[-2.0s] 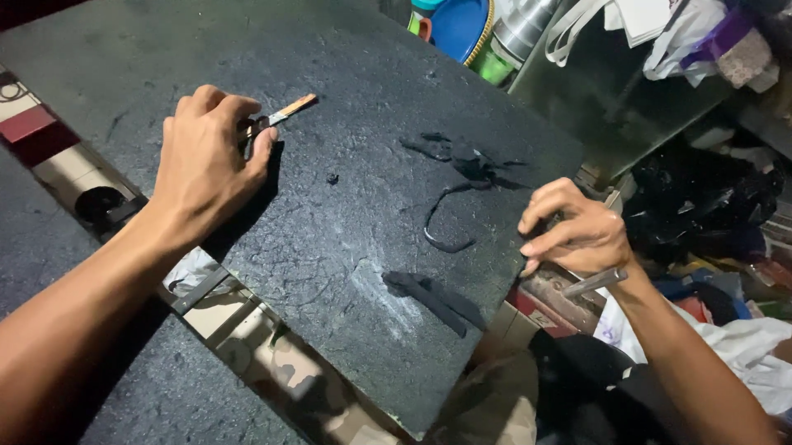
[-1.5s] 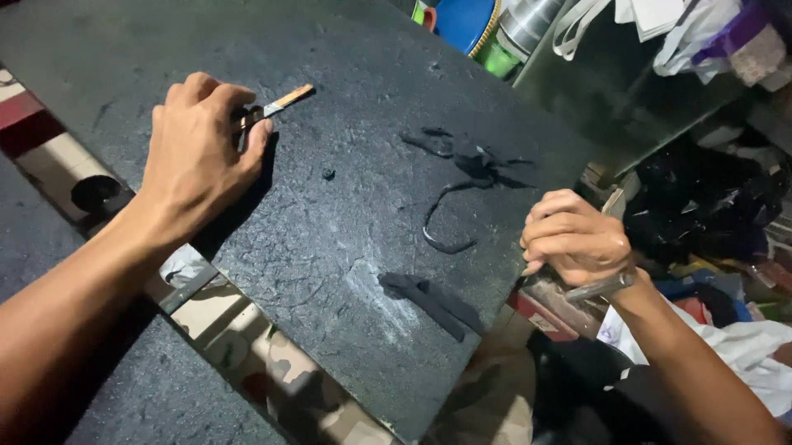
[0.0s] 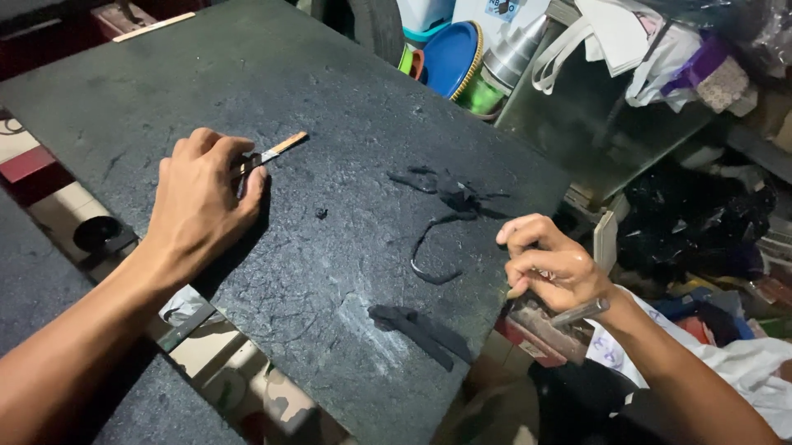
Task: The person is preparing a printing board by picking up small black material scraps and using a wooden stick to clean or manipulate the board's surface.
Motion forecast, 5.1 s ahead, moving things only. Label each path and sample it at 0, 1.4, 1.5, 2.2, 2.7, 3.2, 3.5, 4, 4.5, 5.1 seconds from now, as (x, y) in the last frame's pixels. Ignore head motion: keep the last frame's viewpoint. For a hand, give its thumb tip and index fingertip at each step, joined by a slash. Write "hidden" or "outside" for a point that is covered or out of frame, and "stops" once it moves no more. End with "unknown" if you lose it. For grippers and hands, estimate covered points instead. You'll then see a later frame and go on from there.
left hand: (261, 173)/(250, 149) (257, 175)/(247, 151) (257, 173)/(247, 150) (259, 174)/(248, 150) (257, 174)/(248, 149) (253, 170)/(241, 149) (253, 174)/(244, 151) (257, 173)/(254, 131) (260, 172)/(256, 137) (260, 171)/(255, 140)
right hand: (505, 277)/(514, 286) (530, 270)/(530, 264) (523, 272)/(525, 266) (530, 253)/(527, 266) (583, 214)/(572, 234) (378, 198)/(382, 191) (307, 222)/(298, 210) (335, 156)/(329, 158) (357, 122)/(373, 119) (375, 94)/(399, 117)

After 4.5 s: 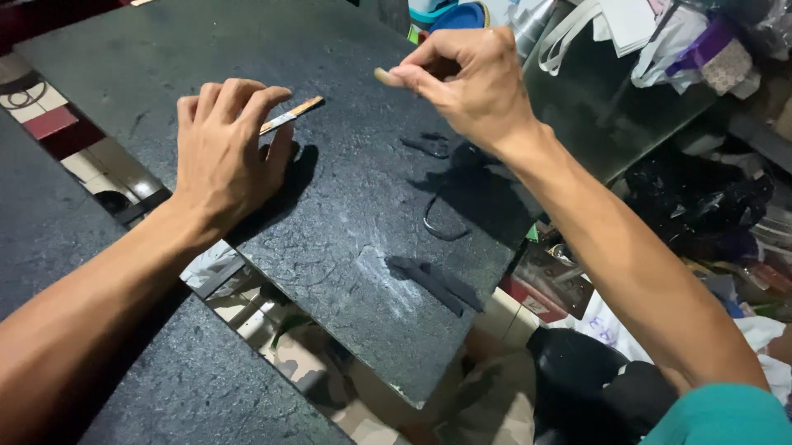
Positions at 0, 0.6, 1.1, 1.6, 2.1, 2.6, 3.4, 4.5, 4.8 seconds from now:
left hand: (287, 128)/(285, 94) (287, 128)/(284, 96) (337, 153)/(335, 118) (375, 190)/(385, 159) (363, 176)/(381, 177) (378, 179)/(362, 186) (361, 176)/(363, 176) (364, 181)/(370, 172) (365, 183)/(368, 171)
right hand: (386, 75)/(400, 73) (403, 50)/(423, 74) (394, 86)/(380, 94) (374, 167)/(383, 162) (379, 165)/(381, 156) (571, 128)/(566, 122) (533, 221)/(541, 209) (532, 224)/(537, 218) (541, 204)/(543, 212)

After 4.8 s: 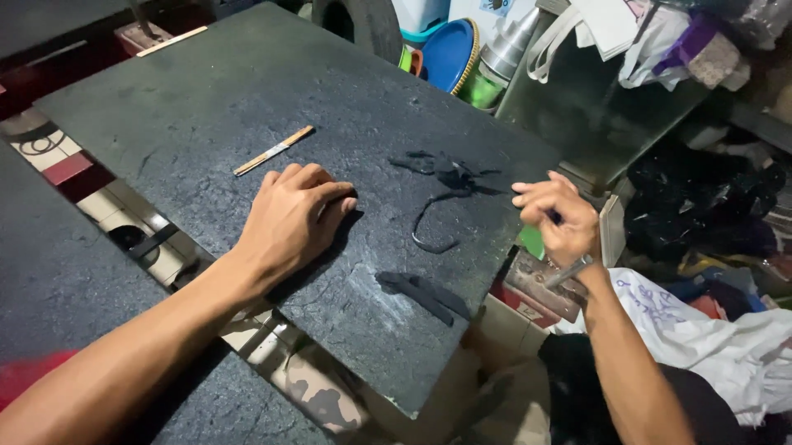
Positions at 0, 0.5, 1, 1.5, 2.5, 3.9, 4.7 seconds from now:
right hand: (520, 214)/(525, 222) (514, 232)/(521, 228) (520, 222)/(522, 226) (515, 227)/(520, 226) (520, 230)/(524, 214) (528, 217)/(531, 224) (527, 207)/(527, 221)

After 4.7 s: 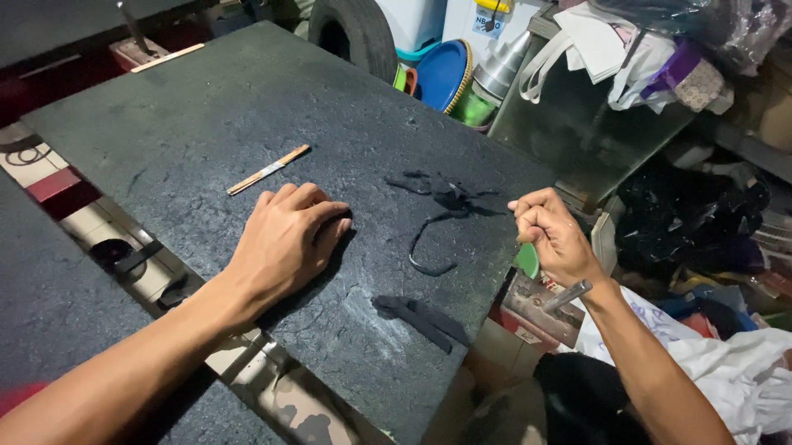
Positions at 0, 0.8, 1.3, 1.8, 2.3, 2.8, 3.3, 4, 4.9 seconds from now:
left hand: (342, 226)/(345, 215) (347, 225)/(337, 230) (332, 221)/(334, 224) (341, 218)/(340, 224) (343, 209)/(352, 209) (352, 223)/(348, 193) (361, 236)/(353, 203) (347, 220)/(358, 207) (339, 209)/(358, 218)
right hand: (523, 228)/(523, 242) (582, 149)/(575, 152) (386, 139)/(416, 174) (365, 223)/(368, 211) (358, 207)/(346, 199) (350, 214)/(337, 204) (349, 235)/(346, 229) (350, 239)/(369, 205) (533, 86)/(536, 93)

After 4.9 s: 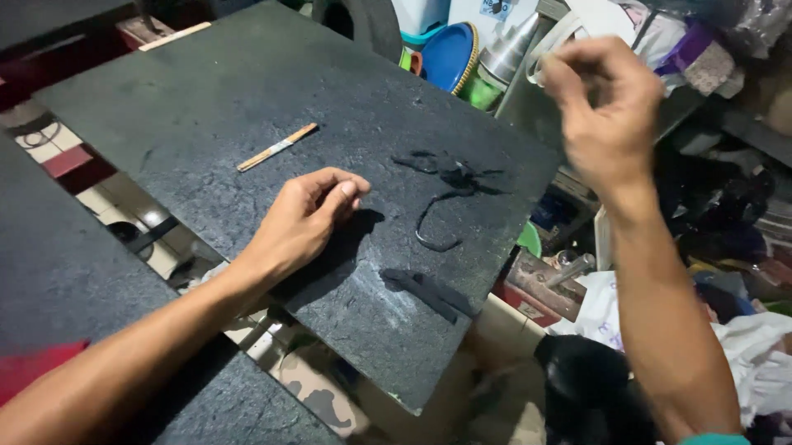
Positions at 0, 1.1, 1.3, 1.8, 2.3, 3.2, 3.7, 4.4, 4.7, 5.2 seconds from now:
left hand: (353, 182)/(370, 193) (370, 198)/(371, 197) (354, 196)/(371, 191) (367, 202)/(356, 204) (349, 200)/(367, 198) (350, 199)/(364, 180) stops
right hand: (546, 59)/(550, 66) (532, 193)/(543, 187) (538, 182)/(540, 186) (580, 143)/(572, 140) (540, 161)/(554, 152) (532, 152)/(540, 139) (521, 148)/(533, 142) (527, 145)/(532, 132) (520, 153)/(525, 139) (516, 155)/(525, 135)

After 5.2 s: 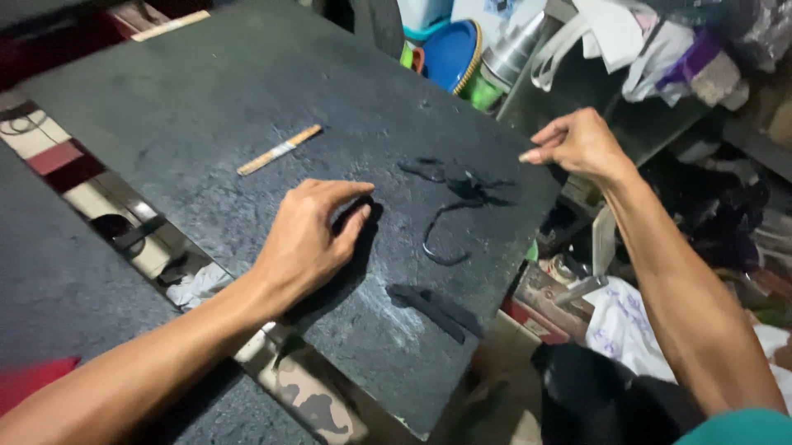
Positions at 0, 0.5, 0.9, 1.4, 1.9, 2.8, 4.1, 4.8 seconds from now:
wide folded black fabric strip: (433, 308) (433, 308) (433, 308) (433, 308) (433, 308) (368, 246) (378, 228) (372, 254)
left hand: (360, 210)/(372, 191) (362, 215)/(373, 193) (378, 213)/(378, 188) (410, 260)/(427, 233) (409, 293)/(423, 255) (429, 321)/(438, 259) (397, 275)/(420, 250) (414, 312)/(427, 305)
right hand: (523, 163)/(532, 143) (504, 151)/(520, 138) (508, 147)/(525, 135) (508, 146)/(527, 136) (507, 145)/(527, 136) (467, 396)/(475, 318) (420, 391)/(422, 300) (418, 434)/(425, 428)

